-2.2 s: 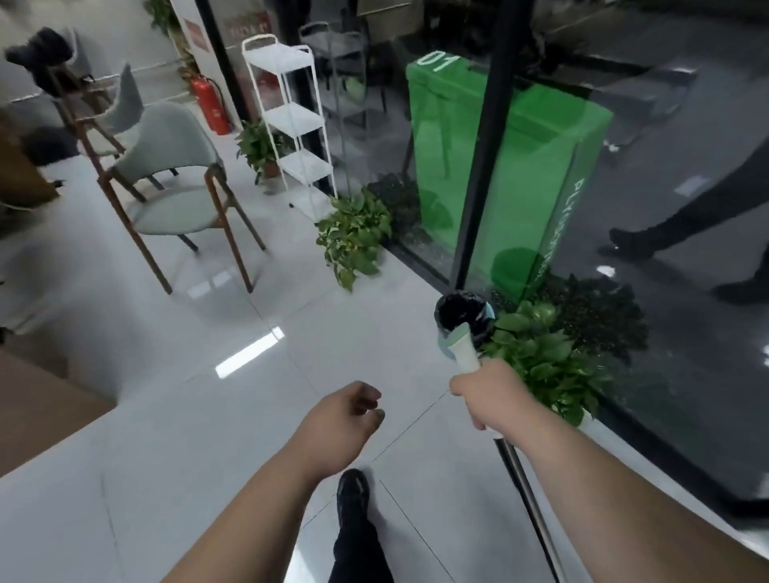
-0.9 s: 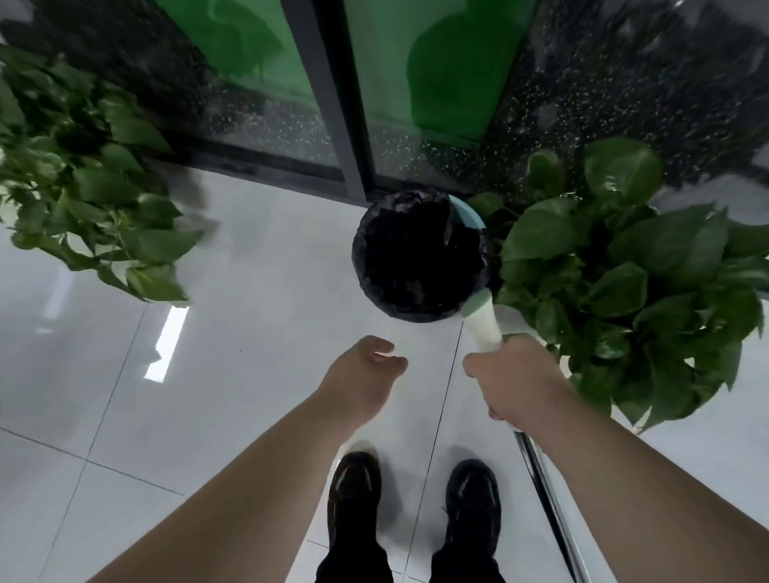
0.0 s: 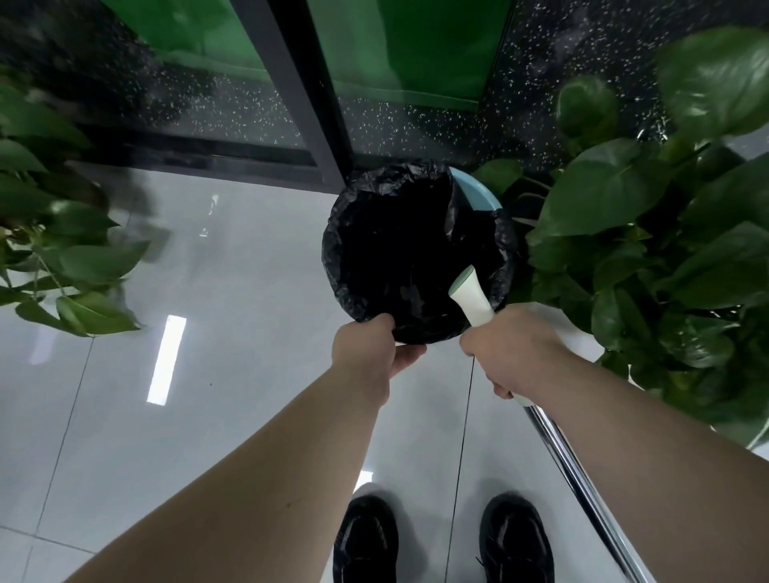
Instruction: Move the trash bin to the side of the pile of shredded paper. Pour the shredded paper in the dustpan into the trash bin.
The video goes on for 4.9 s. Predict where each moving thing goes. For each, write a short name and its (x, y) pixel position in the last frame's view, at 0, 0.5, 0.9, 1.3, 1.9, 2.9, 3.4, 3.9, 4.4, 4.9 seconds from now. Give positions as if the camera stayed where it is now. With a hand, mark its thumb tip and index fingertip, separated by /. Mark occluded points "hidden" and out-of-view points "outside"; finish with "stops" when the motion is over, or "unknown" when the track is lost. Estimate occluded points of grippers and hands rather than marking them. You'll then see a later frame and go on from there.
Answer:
teal trash bin with black liner: (418, 252) (479, 136) hidden hidden hidden hidden hidden outside outside outside
left hand: (390, 330)/(395, 325) (228, 463)/(312, 433) unknown

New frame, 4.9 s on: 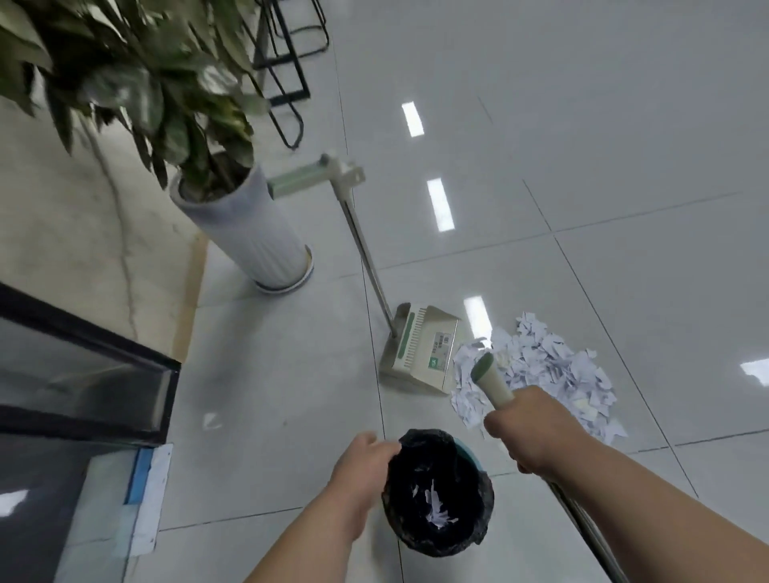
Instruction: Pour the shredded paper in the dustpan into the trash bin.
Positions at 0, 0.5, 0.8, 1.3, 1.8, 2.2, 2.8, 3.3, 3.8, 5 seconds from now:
broom with green-tipped handle: (565, 501) (515, 320) (434, 245) (474, 225) (742, 146) outside outside outside outside hidden
long-handled beige and green dustpan: (418, 345) (418, 345) (345, 272) (355, 253) (465, 188) (595, 198) outside outside outside outside
left hand: (396, 447)/(389, 444) (312, 224)/(292, 205) (297, 197)/(285, 182) (304, 197)/(303, 200) (346, 205)/(344, 217) (438, 236)/(445, 267) outside outside outside outside
right hand: (496, 424)/(501, 432) (419, 222)/(436, 216) (374, 184)/(383, 179) (414, 163)/(426, 159) (565, 97)/(592, 84) (650, 47)/(712, 9) outside outside outside unknown

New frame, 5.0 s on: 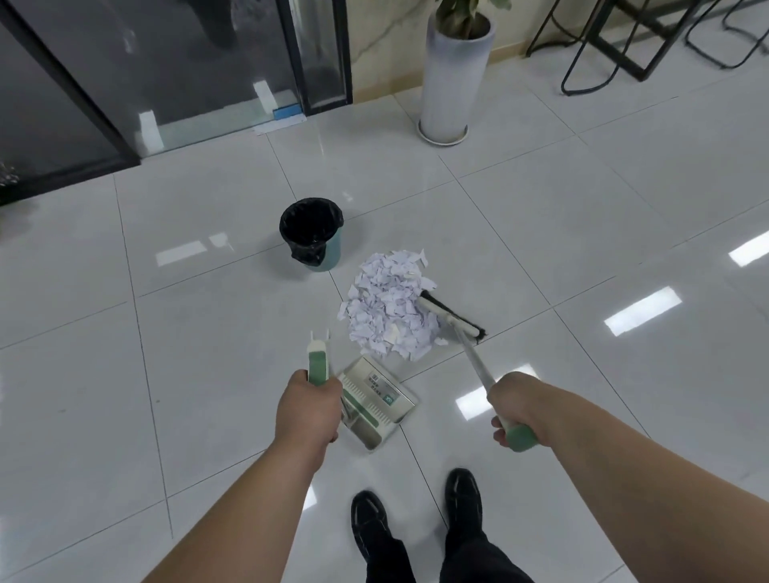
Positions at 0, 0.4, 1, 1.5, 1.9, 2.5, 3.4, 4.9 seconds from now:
broom with green-tipped handle: hidden (488, 377) (494, 353) (516, 372) (539, 323) (549, 300) (402, 169) (447, 148)
long-handled beige and green dustpan: (371, 402) (403, 383) (408, 376) (418, 387) (435, 392) (445, 307) (232, 121) (302, 120)
pile of shredded white paper: (390, 304) (392, 304) (396, 303) (413, 305) (443, 310) (381, 296) stops
left hand: (330, 384)/(329, 387) (377, 382)/(378, 383) (372, 369)/(373, 371) (376, 368)/(376, 365) (383, 371)/(383, 374) (353, 328)/(352, 334) (177, 140)/(171, 136) (359, 215)/(358, 218)

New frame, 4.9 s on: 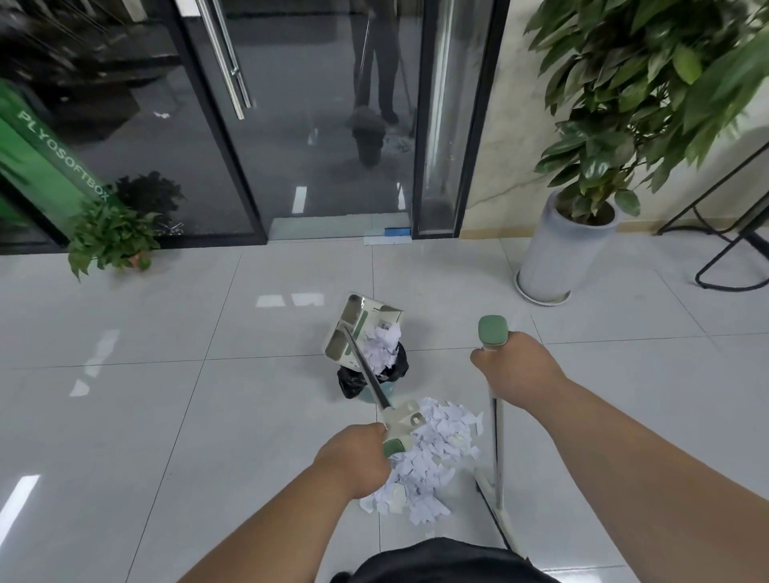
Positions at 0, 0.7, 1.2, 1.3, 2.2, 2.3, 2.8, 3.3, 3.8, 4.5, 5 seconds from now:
broom with green-tipped handle: (497, 439) (506, 448) (522, 476) (523, 478) (438, 558) (424, 576) outside outside (352, 570) outside outside
long-handled beige and green dustpan: (362, 333) (346, 336) (333, 365) (326, 388) outside outside outside outside outside outside outside
pile of shredded white paper: (430, 457) (430, 457) (430, 457) (430, 457) (430, 457) (430, 457) (336, 555) outside (306, 548) outside (399, 455)
left hand: (381, 455)/(380, 455) (345, 476)/(360, 438) (326, 493)/(332, 486) (310, 513)/(319, 514) outside outside outside outside outside outside outside
right hand: (480, 355)/(487, 367) (475, 366)/(491, 377) (484, 395)/(500, 407) (486, 402)/(500, 417) (413, 507)/(432, 536) (405, 519)/(424, 549) (388, 566)/(410, 573) (393, 544)/(414, 573) (363, 553)/(372, 546) (316, 556)/outside (344, 552)/outside

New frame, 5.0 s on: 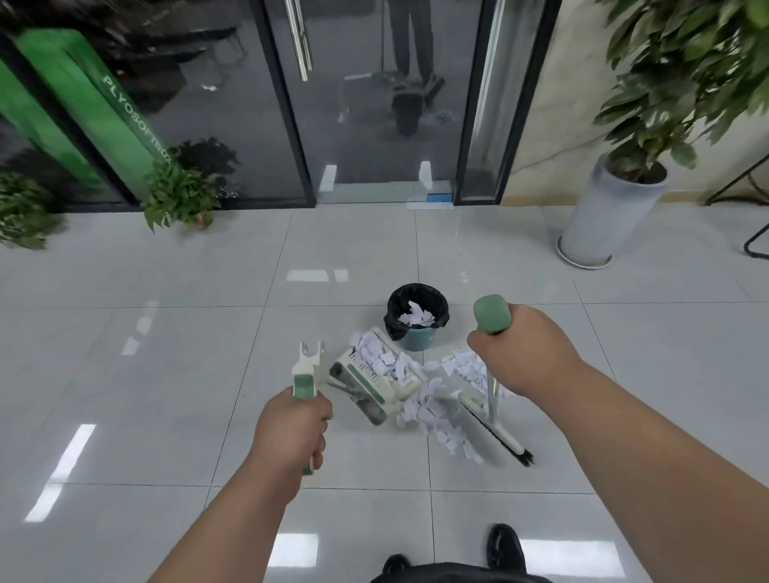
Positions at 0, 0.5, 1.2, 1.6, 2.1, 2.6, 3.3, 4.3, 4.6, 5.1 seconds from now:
broom with green-tipped handle: (493, 391) (570, 372) (612, 324) (626, 324) (642, 333) (667, 325) (579, 331) (508, 360) (478, 389) (472, 387)
long-handled beige and green dustpan: (371, 379) (435, 292) (446, 254) (475, 252) (481, 236) (443, 286) (463, 409) (426, 425) (416, 433) (399, 452)
pile of shredded white paper: (442, 399) (442, 399) (442, 399) (442, 399) (442, 399) (442, 399) (442, 399) (442, 368) (421, 373) (401, 378)
left hand: (323, 416)/(318, 411) (390, 331)/(394, 324) (466, 341)/(464, 325) (482, 362)/(485, 342) (477, 357)/(479, 337) (449, 381)/(453, 374) (438, 432)/(436, 427) (400, 439)/(405, 431) (378, 435)/(384, 430) (366, 458)/(366, 452)
right hand: (486, 335)/(498, 342) (547, 312)/(564, 317) (597, 282)/(620, 282) (613, 284)/(634, 285) (626, 290)/(649, 290) (648, 269)/(664, 278) (566, 326)/(586, 334) (504, 363)/(516, 369) (476, 386)/(481, 385) (489, 369)/(488, 369)

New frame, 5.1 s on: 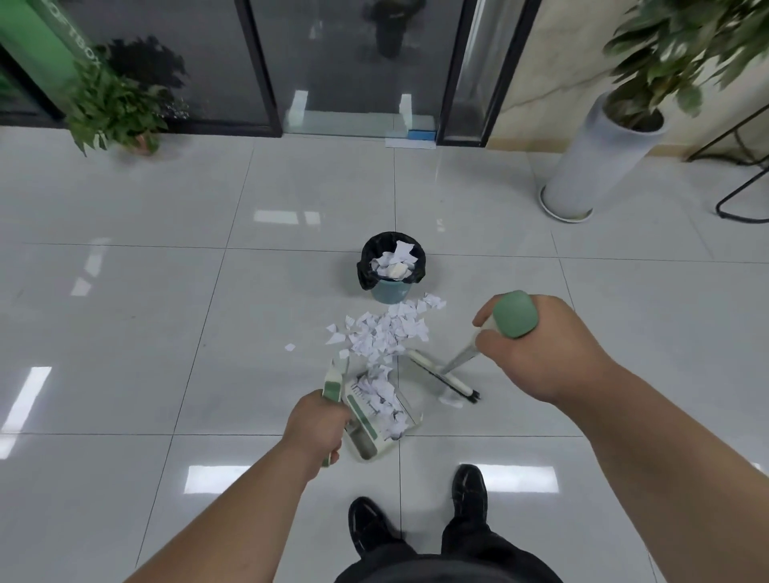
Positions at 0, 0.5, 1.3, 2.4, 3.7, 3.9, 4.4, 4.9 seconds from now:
broom with green-tipped handle: (465, 355) (478, 362) (551, 268) (591, 242) (542, 211) (482, 232) (375, 271) (362, 288)
long-handled beige and green dustpan: (375, 417) (372, 381) (435, 187) (474, 168) (351, 291) (300, 295) (251, 309) (340, 349)
pile of shredded white paper: (382, 343) (390, 328) (390, 328) (390, 328) (390, 328) (390, 328) (330, 275) (309, 276)
left hand: (337, 423)/(338, 418) (306, 407)/(301, 402) (406, 256)/(421, 249) (469, 300)/(472, 279) (313, 341)/(320, 336) (259, 348)/(267, 343) (223, 335)/(235, 330) (270, 353)/(266, 339)
right hand: (486, 335)/(485, 334) (471, 310)/(485, 319) (542, 206)/(560, 210) (586, 186)/(608, 188) (531, 196)/(538, 208) (468, 223)/(473, 237) (367, 280)/(373, 287) (362, 288)/(368, 289)

